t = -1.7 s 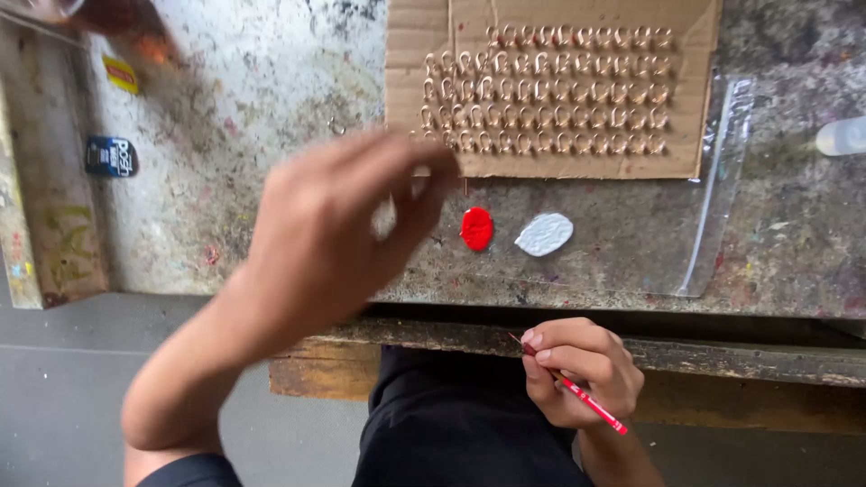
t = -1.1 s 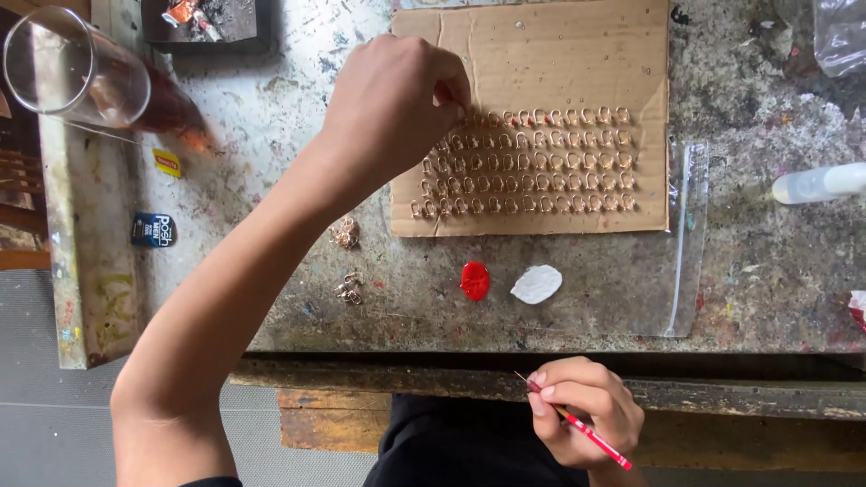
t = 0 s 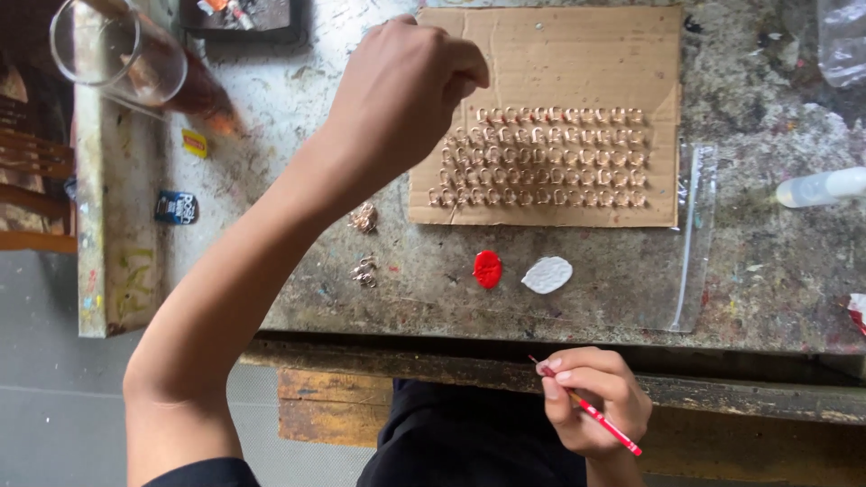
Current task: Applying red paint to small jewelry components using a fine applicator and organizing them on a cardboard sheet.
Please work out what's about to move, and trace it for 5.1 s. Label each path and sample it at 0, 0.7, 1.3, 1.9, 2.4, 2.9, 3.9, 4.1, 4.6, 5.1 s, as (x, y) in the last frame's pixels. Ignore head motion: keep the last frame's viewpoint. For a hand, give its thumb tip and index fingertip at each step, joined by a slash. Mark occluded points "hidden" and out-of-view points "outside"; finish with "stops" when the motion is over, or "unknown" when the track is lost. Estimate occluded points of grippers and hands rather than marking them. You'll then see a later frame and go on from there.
red fine-tip paint applicator: (590, 410) (588, 408) (573, 379) (539, 311) (534, 309) (531, 311) (561, 338) (535, 345) (507, 358) (502, 354)
small rose-gold earring: hidden (358, 278) (413, 317) (467, 355) (455, 351) (455, 340) (450, 333) stops
left hand: (470, 64)/(485, 83) (351, 278)/(349, 275) (410, 348)/(418, 338) (457, 355)/(459, 356) (452, 350)/(445, 346) (448, 338)/(443, 334) (438, 330)/(436, 328) (432, 321)/(429, 315) (437, 325)/(432, 317) (437, 327)/(432, 319)
right hand: (549, 377)/(561, 378) (549, 375)/(569, 381) (546, 347)/(550, 347) (513, 290)/(528, 300) (512, 286)/(520, 299) (511, 289)/(521, 300) (538, 319)/(571, 323) (509, 335)/(513, 334) (465, 338)/(477, 342) (463, 338)/(477, 339)

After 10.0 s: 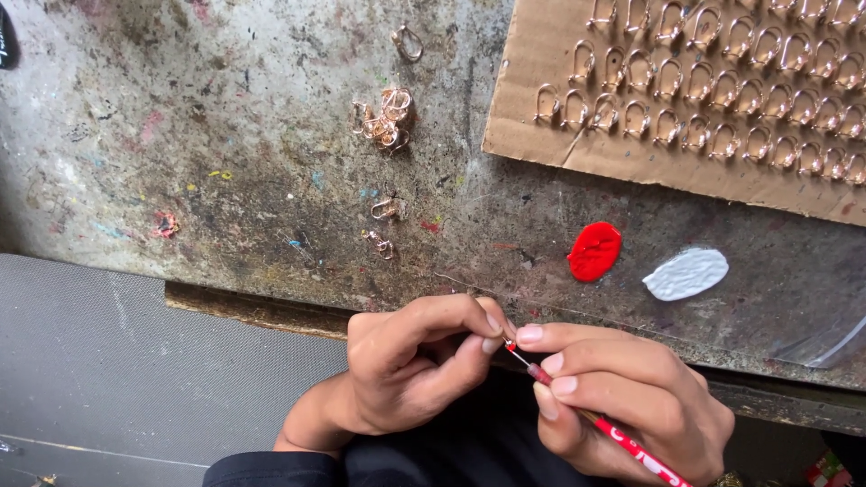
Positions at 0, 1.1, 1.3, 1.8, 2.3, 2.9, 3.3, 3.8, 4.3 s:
left hand: (489, 338)/(488, 324) (490, 336)/(488, 326) (489, 335)/(487, 325) (486, 334)/(488, 323) (478, 341)/(482, 329) (479, 349)/(476, 347) (478, 349)/(482, 347) stops
right hand: (540, 386)/(564, 383) (536, 387)/(565, 384) (538, 390)/(566, 384) (536, 388)/(564, 388) (547, 395)/(576, 390) (545, 396)/(574, 397) (541, 392)/(568, 392) stops

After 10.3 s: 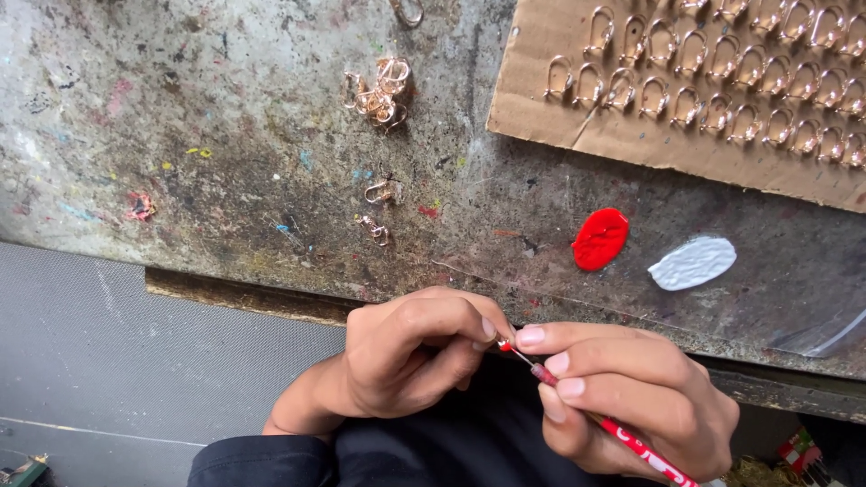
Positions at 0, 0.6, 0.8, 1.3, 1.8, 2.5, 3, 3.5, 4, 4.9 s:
red fine-tip paint applicator: (608, 425) outside outside outside (702, 485) (705, 479) (688, 470) (677, 468) (669, 464) (700, 378)
small rose-gold earring: (503, 344) (531, 421) (582, 272) outside outside outside stops
small rose-gold earring: (376, 231) hidden hidden hidden hidden hidden (383, 218) (392, 222) (356, 211) hidden
left hand: (478, 340)/(481, 329) (499, 438)/(508, 429) (699, 80)/(741, 58) outside outside (499, 284)/(464, 238) (356, 231)/(361, 238) (381, 240)/(375, 237) (364, 243)/(327, 229) (528, 402)/(521, 400)
right hand: (541, 389)/(571, 387) (640, 457)/(670, 450) (645, 453)/(674, 454) (657, 441)/(670, 445) (653, 433)/(665, 437) (652, 429)/(672, 435) (639, 427)/(660, 426) (629, 425)/(653, 427) (625, 424)/(648, 432) (659, 316)/(692, 350)

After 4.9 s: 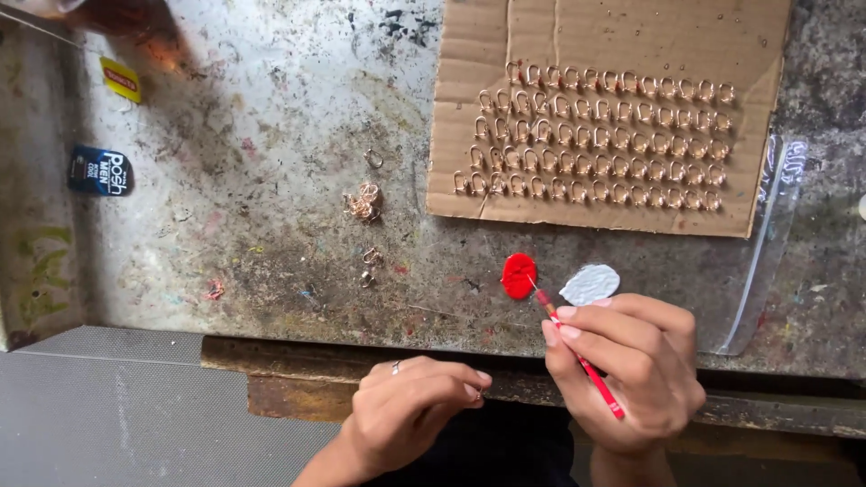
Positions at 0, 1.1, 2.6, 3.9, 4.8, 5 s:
red fine-tip paint applicator: (579, 354) (559, 337) (521, 398) (515, 397) stops
small rose-gold earring: hidden (467, 370) (449, 355) stops
left hand: (474, 394)/(470, 396) (456, 376)/(459, 371) (435, 351)/(435, 340) stops
right hand: (549, 318)/(566, 334) (533, 314)/(547, 326) (473, 374)/(490, 375) (472, 379)/(490, 375) stops

